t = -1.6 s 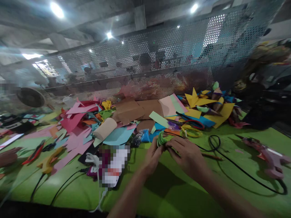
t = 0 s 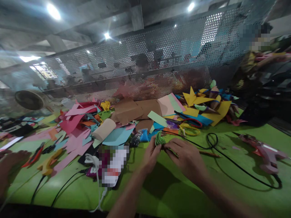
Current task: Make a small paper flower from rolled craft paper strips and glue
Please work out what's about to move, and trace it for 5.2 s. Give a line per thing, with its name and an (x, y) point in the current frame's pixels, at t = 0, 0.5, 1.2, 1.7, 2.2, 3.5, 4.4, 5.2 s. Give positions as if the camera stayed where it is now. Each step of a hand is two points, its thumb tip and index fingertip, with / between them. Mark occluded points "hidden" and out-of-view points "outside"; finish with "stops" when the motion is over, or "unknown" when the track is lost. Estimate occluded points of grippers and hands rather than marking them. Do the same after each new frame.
right hand: (167, 148)/(164, 150) (168, 147)/(165, 149) (169, 146)/(166, 149) (168, 147)/(166, 149) (168, 147)/(166, 150) (168, 147)/(166, 150) (168, 152)/(164, 151) (168, 154)/(162, 151)

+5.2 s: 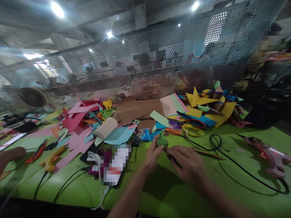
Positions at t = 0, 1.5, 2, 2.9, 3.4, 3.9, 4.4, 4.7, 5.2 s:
pink hot glue gun: (271, 154) (271, 154) (277, 145) (191, 154) (189, 149) stops
right hand: (171, 154)/(165, 152) (272, 159)/(283, 159) (264, 160)/(259, 152) (194, 165)/(182, 150) (191, 160)/(181, 147) (191, 160)/(179, 147) (190, 159)/(179, 146) (189, 156)/(178, 145) (191, 159)/(180, 145)

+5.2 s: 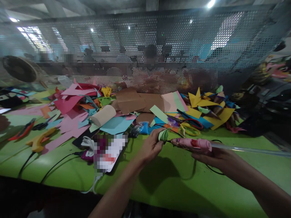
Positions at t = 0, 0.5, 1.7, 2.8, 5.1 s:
left hand: (163, 142)/(167, 130) (163, 142)/(167, 130) (164, 143)/(167, 130) (163, 142)/(166, 130) (159, 137)/(161, 125)

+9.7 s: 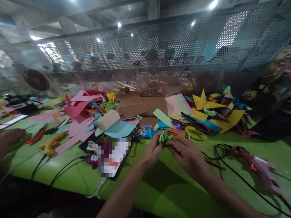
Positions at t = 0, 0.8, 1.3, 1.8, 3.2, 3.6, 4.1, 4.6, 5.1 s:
green rolled paper flower: (165, 137) (164, 138) (164, 137) (160, 135) (170, 135) stops
left hand: (164, 143)/(168, 131) (164, 143)/(166, 131) (164, 143)/(166, 130) (160, 140)/(162, 128) (167, 147)/(170, 143) stops
right hand: (169, 145)/(165, 145) (169, 147)/(165, 147) (169, 146)/(165, 146) (170, 146)/(169, 136) stops

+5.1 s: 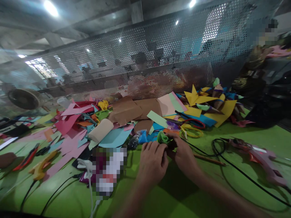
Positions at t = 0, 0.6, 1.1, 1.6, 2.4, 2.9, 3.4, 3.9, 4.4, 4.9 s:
green rolled paper flower: (163, 138) (164, 137) (163, 137) (162, 138) (161, 137) (161, 138) (164, 137) (160, 143) (161, 140) (163, 141)
left hand: (164, 152)/(167, 148) (162, 151)/(167, 143) (163, 150)/(167, 146) (164, 151)/(166, 147) (163, 151)/(167, 144) (164, 151)/(169, 147) (155, 148)/(156, 144) (161, 153)/(163, 137) (161, 152)/(163, 142) (163, 155)/(165, 146)
right hand: (167, 148)/(164, 137) (165, 144)/(165, 136) (166, 146)/(165, 136) (167, 148)/(163, 136) (167, 147)/(163, 136) (167, 148)/(164, 135) (164, 145)/(165, 136) (162, 151)/(159, 138) (180, 146)/(177, 139) (179, 147)/(176, 140)

